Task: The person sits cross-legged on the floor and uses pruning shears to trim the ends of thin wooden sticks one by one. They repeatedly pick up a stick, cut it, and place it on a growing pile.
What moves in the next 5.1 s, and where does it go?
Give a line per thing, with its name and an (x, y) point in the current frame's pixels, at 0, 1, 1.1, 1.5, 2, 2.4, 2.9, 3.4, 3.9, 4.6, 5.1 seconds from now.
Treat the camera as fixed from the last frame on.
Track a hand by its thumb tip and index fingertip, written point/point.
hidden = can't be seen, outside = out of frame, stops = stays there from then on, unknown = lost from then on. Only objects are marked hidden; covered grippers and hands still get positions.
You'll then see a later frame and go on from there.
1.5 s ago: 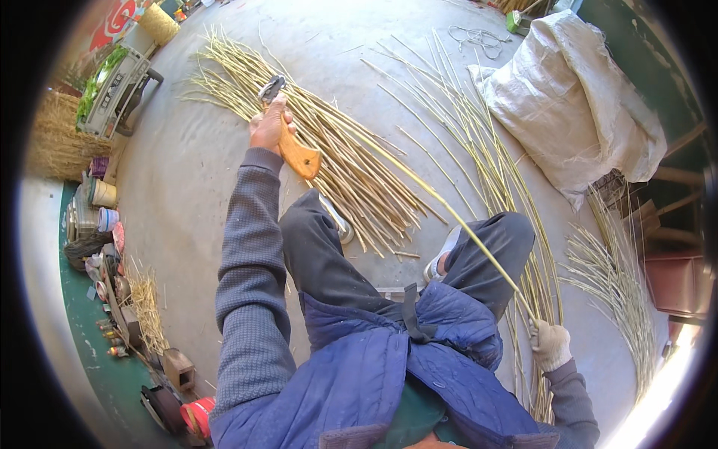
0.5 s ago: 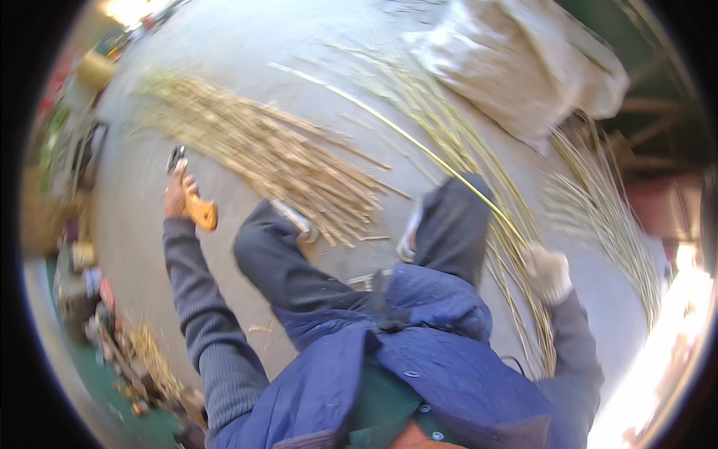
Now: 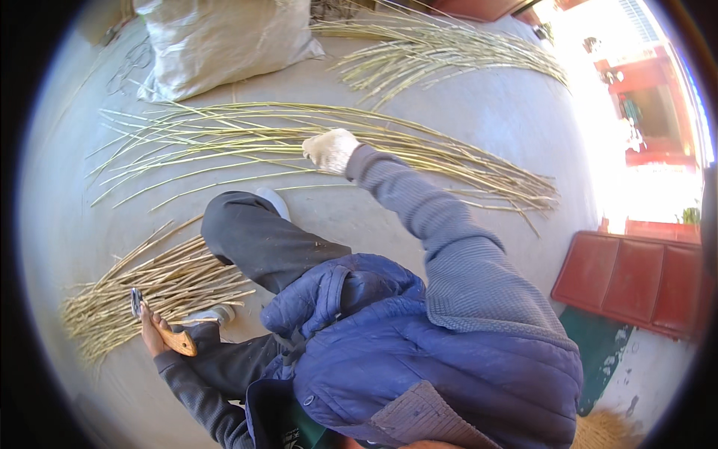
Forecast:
wooden-handled cutting tool: (160, 326) (170, 352) (170, 356) (172, 367) (169, 365) (168, 363) (165, 356) (169, 359) (174, 361) (203, 356) (262, 381)
thin wooden stick: hidden hidden hidden hidden hidden (142, 249) (122, 264) (113, 286) (93, 285) (73, 240) (99, 272)
left hand: (140, 306)/(145, 305) (143, 338)/(149, 335) (145, 343)/(151, 340) (156, 354)/(164, 350) (156, 353)/(168, 347) (156, 353)/(171, 348) (155, 346)/(169, 340) (154, 344)/(163, 339) (150, 346)/(159, 341) (182, 334)/(190, 333) (264, 370)/(261, 366)
right hand: (314, 153)/(313, 152) (198, 150)/(207, 138) (189, 182)/(195, 169) (196, 254)/(200, 243) (188, 257)/(195, 250) (173, 235)/(171, 222) (142, 253)/(146, 252) (156, 287)/(164, 285) (127, 260)/(137, 257) (111, 277)/(125, 278) (94, 305)/(102, 294)

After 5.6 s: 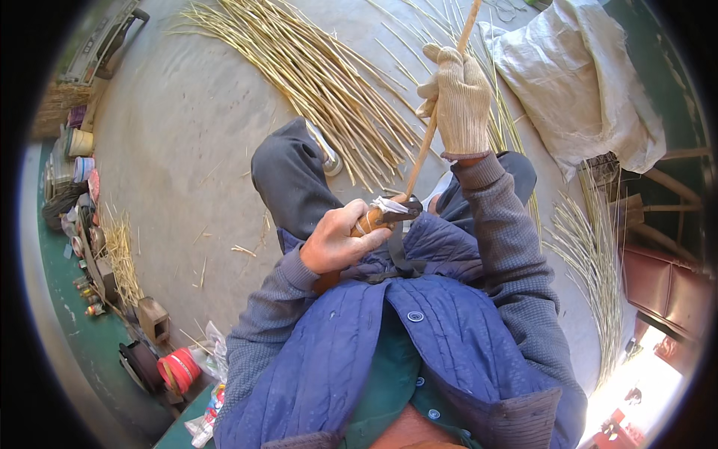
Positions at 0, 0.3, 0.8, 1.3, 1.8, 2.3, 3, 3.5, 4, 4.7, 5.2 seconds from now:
wooden-handled cutting tool: (361, 230) (369, 225) (353, 152) (358, 102) (267, 81) (284, 103) (358, 130) (217, 97) (272, 86) (354, 129) (349, 139)
thin wooden stick: (461, 45) (469, 62) (431, 16) outside (339, 85) (324, 95) (373, 104) (353, 146) (479, 74) (504, 207) (527, 240)
left hand: (386, 233)/(369, 226) (393, 234)/(379, 224) (386, 158)/(369, 152) (379, 68)/(371, 76) (262, 40)/(268, 49) (283, 63)/(287, 72) (356, 85)/(357, 96) (208, 65)/(209, 76) (279, 43)/(282, 52) (378, 103)/(374, 108) (375, 119)/(371, 123)
right hand: (444, 56)/(430, 52) (448, 88)/(427, 86) outside/(409, 4) (385, 103)/(383, 105) (487, 240)/(487, 238) (438, 209)/(436, 201) (407, 150)/(406, 144) (509, 272)/(507, 271) (553, 227)/(552, 225) (515, 251)/(517, 255) (540, 283)/(542, 281)

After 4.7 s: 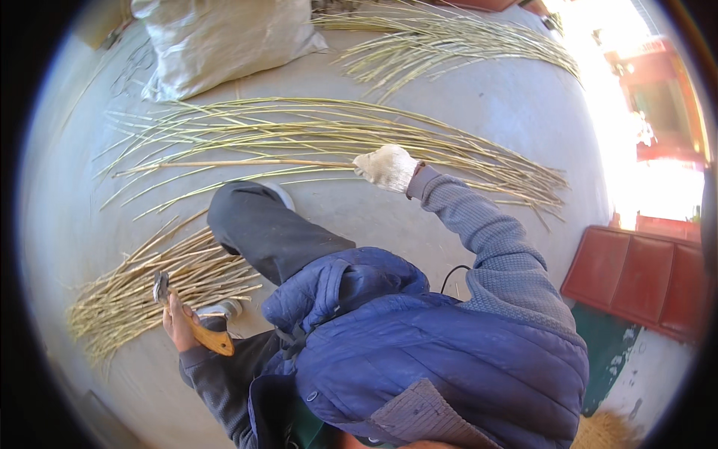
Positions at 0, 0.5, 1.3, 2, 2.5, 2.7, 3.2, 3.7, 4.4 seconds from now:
wooden-handled cutting tool: (192, 321) (200, 325) (213, 330) (164, 357) (169, 355) (165, 350) (166, 336) (173, 332) (263, 381)
thin wooden stick: (309, 163) (359, 140) hidden hidden hidden hidden hidden hidden hidden
thin wooden stick: hidden hidden hidden (123, 313) (124, 319) (114, 357) (112, 356) (66, 340) (106, 338)
left hand: (171, 294)/(176, 294) (185, 297)/(189, 298) (219, 317)/(214, 318) (155, 346)/(156, 340) (155, 341)/(159, 337) (147, 337)/(154, 336) (140, 323)/(149, 325) (149, 318)/(155, 319) (264, 371)/(264, 370)
right hand: (360, 171)/(366, 167) (417, 140)/(418, 135) (200, 301)/(200, 293) (210, 247)/(213, 237) (192, 259)/(199, 253) (183, 272)/(195, 266) (278, 217)/(288, 211) (289, 201)/(295, 203) (111, 331)/(125, 323)

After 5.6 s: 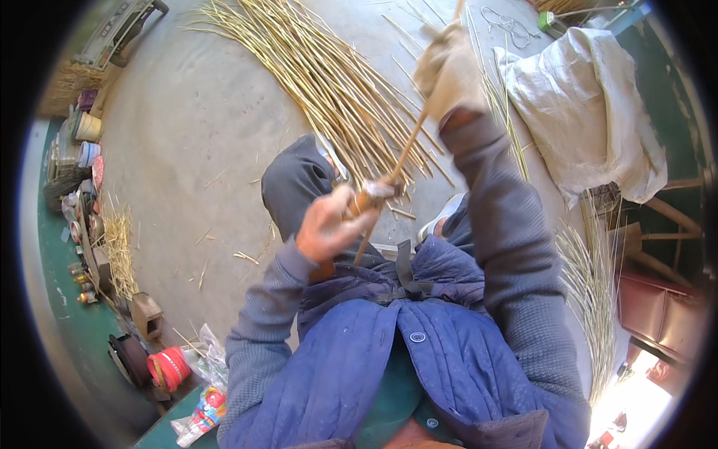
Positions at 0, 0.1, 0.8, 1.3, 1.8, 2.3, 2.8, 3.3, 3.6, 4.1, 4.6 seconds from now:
wooden-handled cutting tool: (353, 213) (356, 186) (361, 129) (292, 95) (371, 143) (333, 120) (320, 118) (351, 128) (353, 124) (184, 105) (235, 109)
thin wooden stick: (438, 73) (419, 77) (378, 45) (401, 130) (416, 115) (430, 130) (411, 157) (441, 149) (441, 146) (425, 153) (535, 149)
left hand: (378, 220)/(357, 212) (384, 188)/(363, 183) (377, 87)/(376, 99) (292, 53)/(296, 64) (379, 97)/(375, 105) (342, 80)/(341, 88) (324, 84)/(325, 95) (358, 88)/(359, 94) (350, 87)/(353, 99) (175, 83)/(176, 90) (236, 74)/(237, 81)
right hand: (450, 25)/(422, 27) (429, 45)/(399, 52) (406, 141)/(406, 135) (496, 277)/(493, 272) (428, 171)/(426, 169) (483, 245)/(476, 247) (460, 247)/(468, 248) (471, 246)/(468, 239) (464, 222)/(464, 219) (569, 337)/(567, 332) (571, 313)/(570, 312)

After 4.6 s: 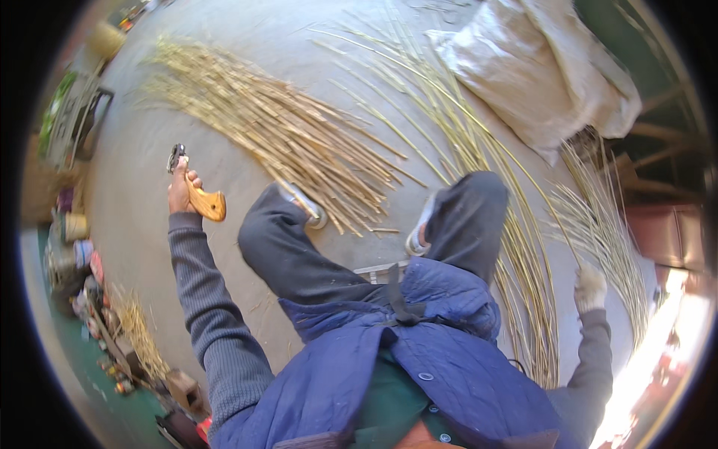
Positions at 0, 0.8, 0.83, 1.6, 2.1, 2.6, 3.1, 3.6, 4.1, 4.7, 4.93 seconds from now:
wooden-handled cutting tool: (193, 189) (284, 156) (285, 157) (303, 182) (275, 193) (276, 182) (277, 193) (284, 192) (299, 184) (315, 284) (330, 317)
thin wooden stick: (488, 132) (522, 255) (522, 257) hidden hidden hidden hidden hidden hidden hidden hidden
thin wooden stick: hidden hidden hidden (349, 145) (349, 145) (335, 125) (323, 102) (336, 71) (395, 57) (357, 124) (335, 129)
left hand: (183, 156)/(185, 162) (294, 128)/(295, 134) (294, 128)/(295, 135) (306, 148)/(310, 154) (278, 170)/(285, 176) (281, 166)/(286, 182) (282, 169)/(288, 175) (285, 156)/(290, 165) (300, 149)/(302, 160) (336, 257)/(333, 263) (355, 297)/(352, 298)
right hand: (579, 278)/(578, 277) (528, 296)/(527, 296) (528, 297)/(526, 297) (508, 167)/(515, 170) (390, 145)/(396, 143) (391, 151)/(392, 151) (385, 137)/(384, 141) (471, 144)/(465, 137) (537, 211)/(534, 207) (375, 180)/(361, 187) (345, 181)/(333, 190)

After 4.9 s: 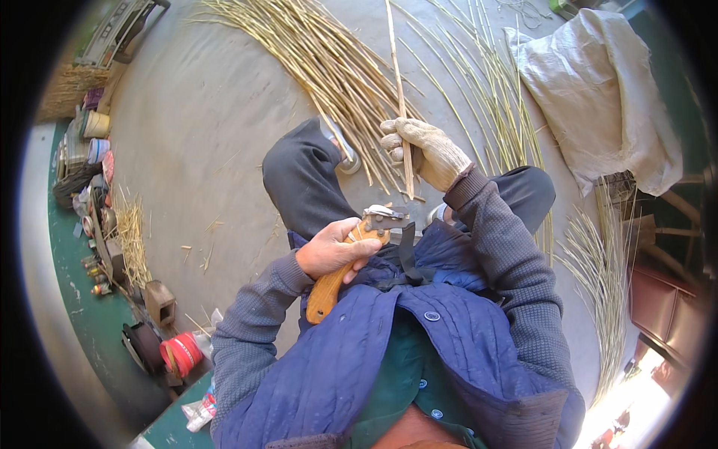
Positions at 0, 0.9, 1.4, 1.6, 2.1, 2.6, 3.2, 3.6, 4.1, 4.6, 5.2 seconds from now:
wooden-handled cutting tool: (346, 256) (337, 253) (341, 266) (338, 263) (364, 194) (404, 138) (442, 128) (369, 55) (392, 83) (423, 104) (351, 54)
thin wooden stick: (398, 79) (383, 89) (400, 100) (410, 85) (409, 81) (421, 82) (457, 83) (429, 101) (415, 77) (446, 93) (422, 127)
left hand: (379, 241)/(374, 243) (363, 235)/(360, 236) (372, 256)/(366, 256) (368, 250)/(363, 249) (400, 174)/(390, 183) (428, 111)/(427, 119) (464, 89)/(458, 100) (382, 24)/(382, 33) (410, 48)/(405, 57) (442, 69)/(439, 77) (363, 21)/(362, 27)
right hand: (403, 124)/(387, 130) (373, 151)/(357, 158) (399, 118)/(376, 125) (401, 88)/(385, 98) (432, 142)/(424, 152) (451, 187)/(439, 199) (494, 153)/(481, 165) (524, 308)/(522, 306) (484, 194)/(479, 189) (519, 238)/(514, 235) (517, 323)/(518, 321)

